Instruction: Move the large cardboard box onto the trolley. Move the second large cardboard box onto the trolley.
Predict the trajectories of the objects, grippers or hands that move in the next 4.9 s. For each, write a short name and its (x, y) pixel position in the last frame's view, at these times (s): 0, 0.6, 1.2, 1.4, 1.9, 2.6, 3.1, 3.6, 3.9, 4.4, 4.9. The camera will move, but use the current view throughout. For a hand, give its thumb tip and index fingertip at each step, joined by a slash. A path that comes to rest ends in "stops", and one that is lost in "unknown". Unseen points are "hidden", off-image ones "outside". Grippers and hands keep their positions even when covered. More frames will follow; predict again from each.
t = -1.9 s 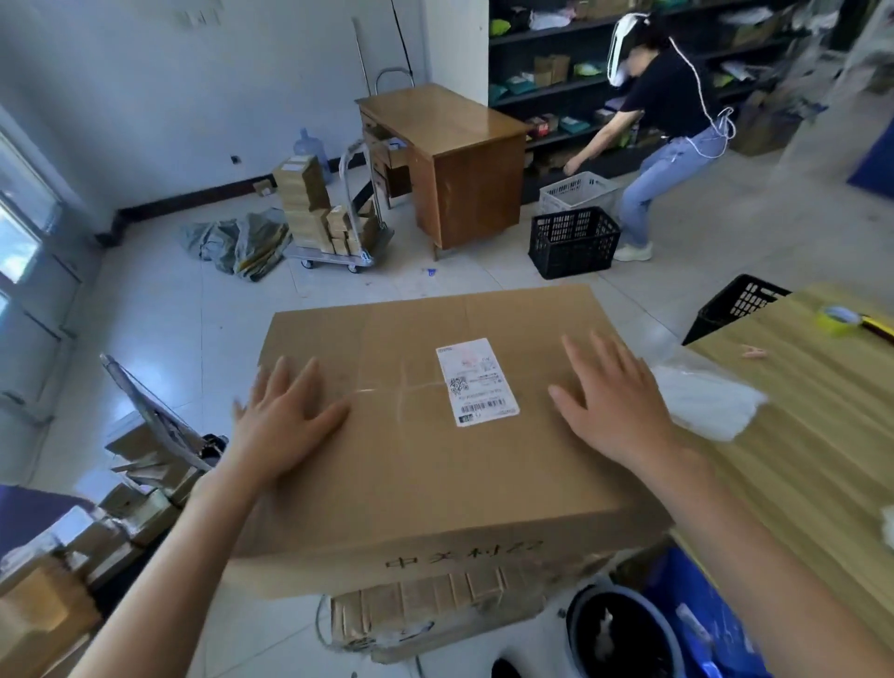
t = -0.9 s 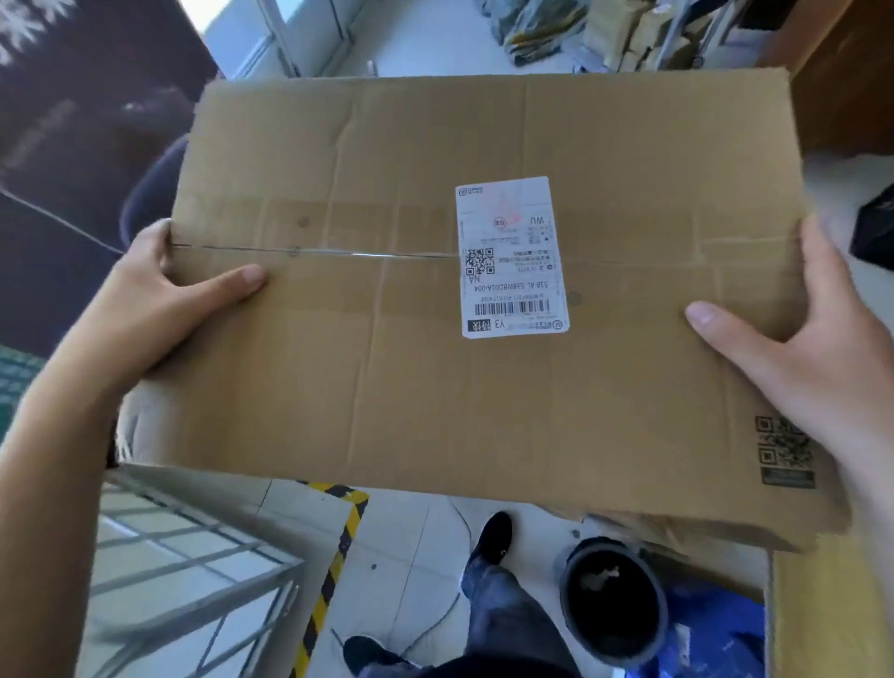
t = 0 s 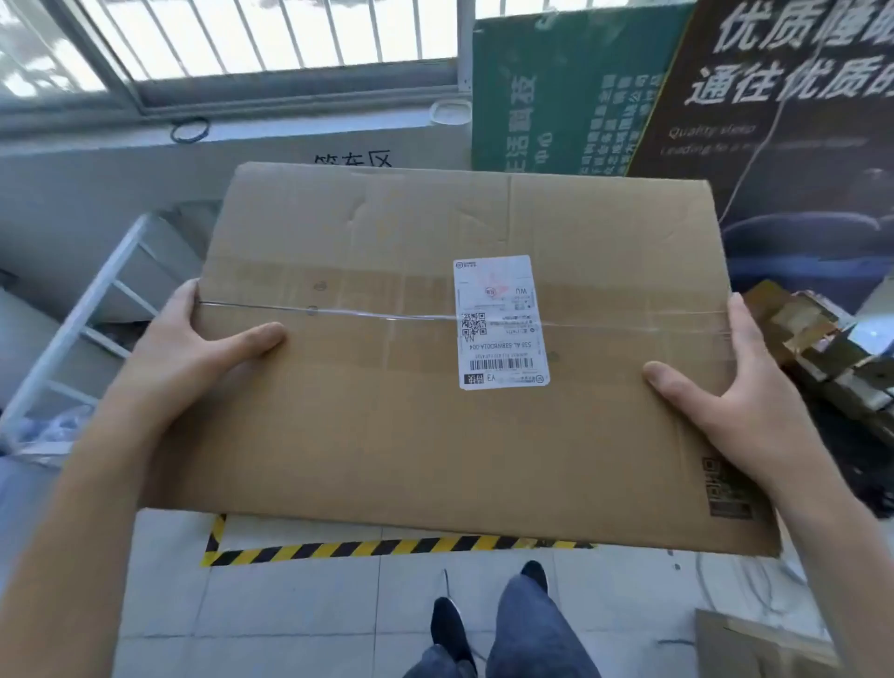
large cardboard box with red-stamped label: (468, 350) (365, 272) (394, 290) (410, 315) (432, 365) (437, 363) (444, 329) (443, 324) (443, 324) (443, 324) hidden
left hand: (279, 324)/(236, 280) (214, 284)/(163, 269) (318, 290)/(284, 278) (352, 310)/(325, 304) (388, 366)/(370, 365) (417, 415)/(415, 393) (428, 371)/(428, 345) (444, 342)/(441, 322) (459, 303)/(460, 279) (617, 376)/(649, 335) outside
right hand: (651, 365)/(742, 287) (494, 248)/(536, 189) (471, 290)/(516, 265) (479, 320)/(513, 301) (485, 372)/(503, 359) (464, 413)/(466, 390) (472, 372)/(471, 352) (462, 345)/(466, 326) (464, 305)/(479, 286) (616, 390)/(667, 373) outside

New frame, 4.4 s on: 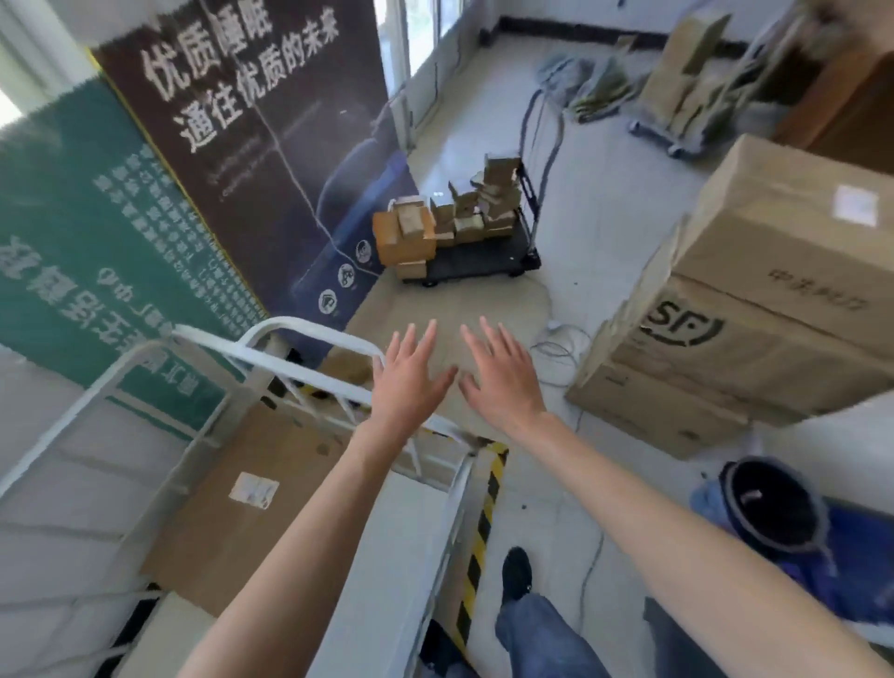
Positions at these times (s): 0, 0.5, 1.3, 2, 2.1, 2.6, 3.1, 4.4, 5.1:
large cardboard box with clear-taped seam: (796, 238) (796, 238) (796, 238) (802, 246) (795, 249) (788, 212) (631, 189) (178, 543) (303, 576)
left hand: (453, 365)/(429, 319) (781, 310)/(786, 256) (817, 188)/(814, 152) (788, 196)/(743, 161) (785, 196)/(723, 175) (783, 172)/(723, 180) (636, 179)/(564, 199) outside outside
right hand: (463, 372)/(467, 326) (786, 312)/(819, 269) (885, 201)/outside outside outside outside (808, 157)/(799, 155) (270, 392)/(272, 361) (339, 494)/(355, 461)

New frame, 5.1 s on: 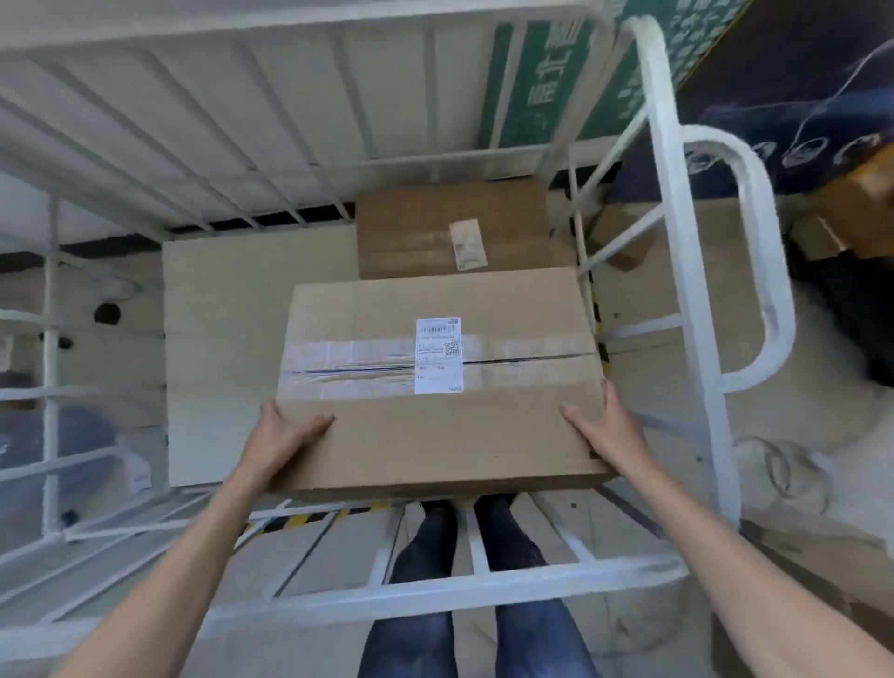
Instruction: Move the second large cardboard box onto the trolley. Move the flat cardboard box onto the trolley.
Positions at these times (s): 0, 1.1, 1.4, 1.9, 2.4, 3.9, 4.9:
large cardboard box with red-stamped label: (454, 235) (454, 235) (454, 235) (448, 248) (452, 244) (496, 243) (496, 243)
large cardboard box with clear-taped seam: (440, 380) (464, 381) (464, 377) (481, 396) stops
left hand: (332, 416)/(291, 408) (428, 431)/(409, 384) (432, 419)/(411, 380) (409, 330)/(379, 289) (404, 323)/(388, 285) outside outside
right hand: (558, 403)/(591, 382) (506, 436)/(511, 389) (505, 429)/(511, 384) (494, 322)/(501, 290) (497, 311)/(505, 282) outside outside

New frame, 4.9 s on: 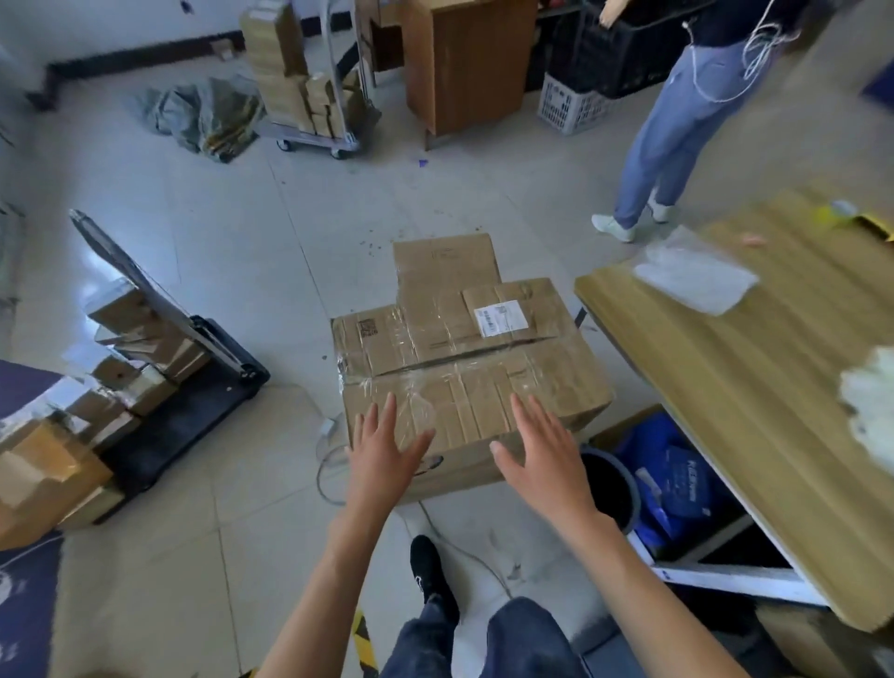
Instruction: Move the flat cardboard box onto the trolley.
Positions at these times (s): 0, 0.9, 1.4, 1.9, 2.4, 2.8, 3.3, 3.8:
worn, heavily taped flat cardboard box: (468, 370) (468, 362) (371, 402) outside hidden hidden hidden hidden
left hand: (429, 428)/(386, 392) (400, 405)/(367, 397) (306, 501)/(249, 533) outside unknown
right hand: (496, 439)/(517, 388) (546, 367)/(586, 338) (465, 368)/(488, 321) outside/(228, 600) outside unknown

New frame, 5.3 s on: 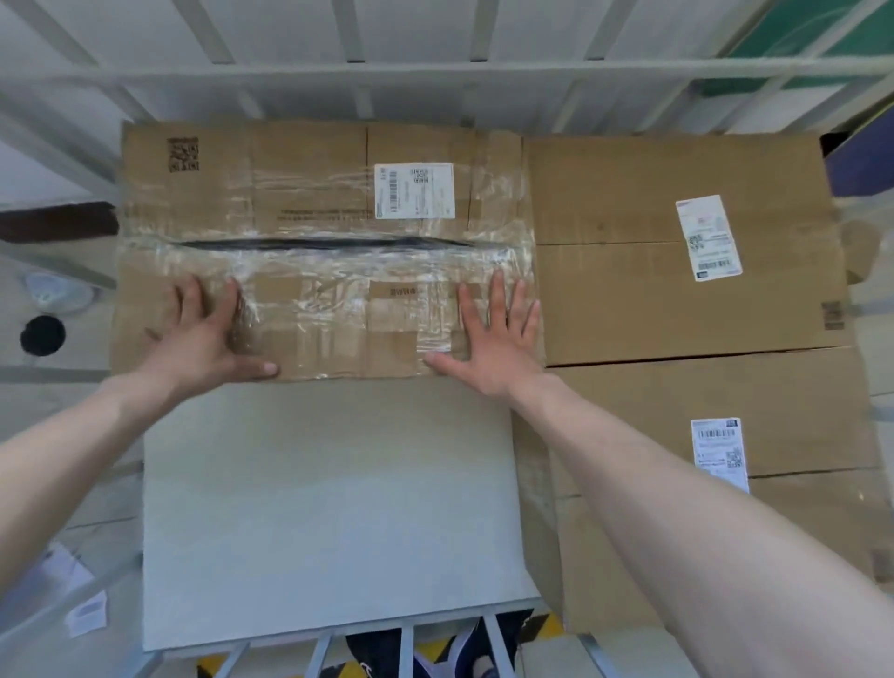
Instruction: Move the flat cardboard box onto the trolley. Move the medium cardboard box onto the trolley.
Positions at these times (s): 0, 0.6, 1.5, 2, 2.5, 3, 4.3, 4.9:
worn, heavily taped flat cardboard box: (328, 252) (302, 252) stops
left hand: (277, 371)/(232, 282) (308, 364)/(282, 289) unknown
right hand: (425, 355)/(465, 285) (461, 352)/(487, 285) unknown

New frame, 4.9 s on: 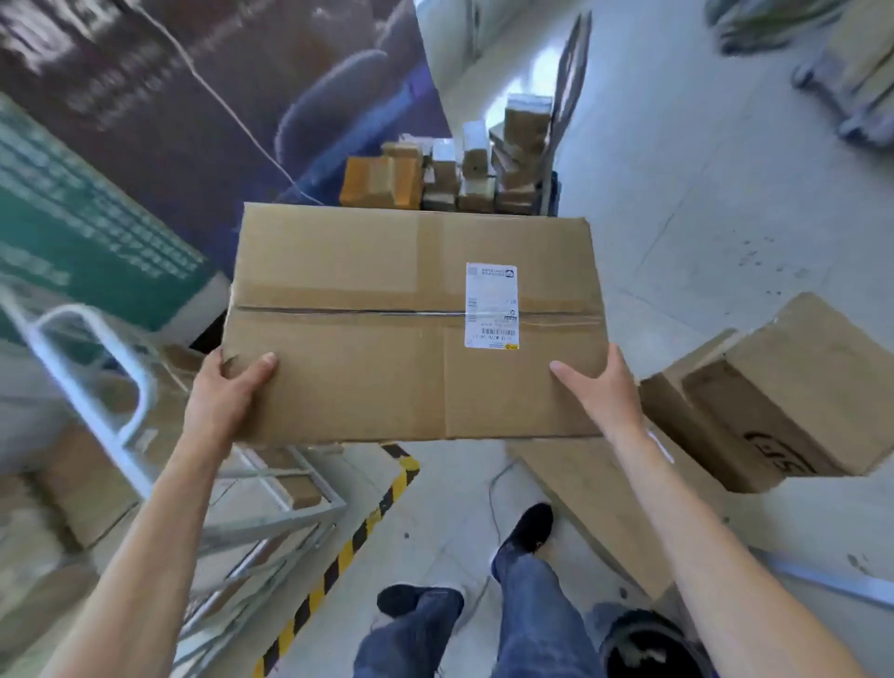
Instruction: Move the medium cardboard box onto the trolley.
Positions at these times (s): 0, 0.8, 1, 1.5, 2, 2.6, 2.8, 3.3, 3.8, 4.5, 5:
medium cardboard box with brown tape: (416, 322) outside outside outside outside outside (27, 541) (58, 449) (68, 447) (59, 445) outside
left hand: (272, 352)/(240, 350) outside outside outside outside outside outside outside (37, 517)/(2, 520) (35, 519)/outside outside
right hand: (552, 362)/(598, 346) outside outside outside outside (15, 536)/(68, 487) (85, 502)/(127, 464) (121, 414)/(145, 383) (128, 458)/(139, 425) (136, 461)/(135, 436) outside

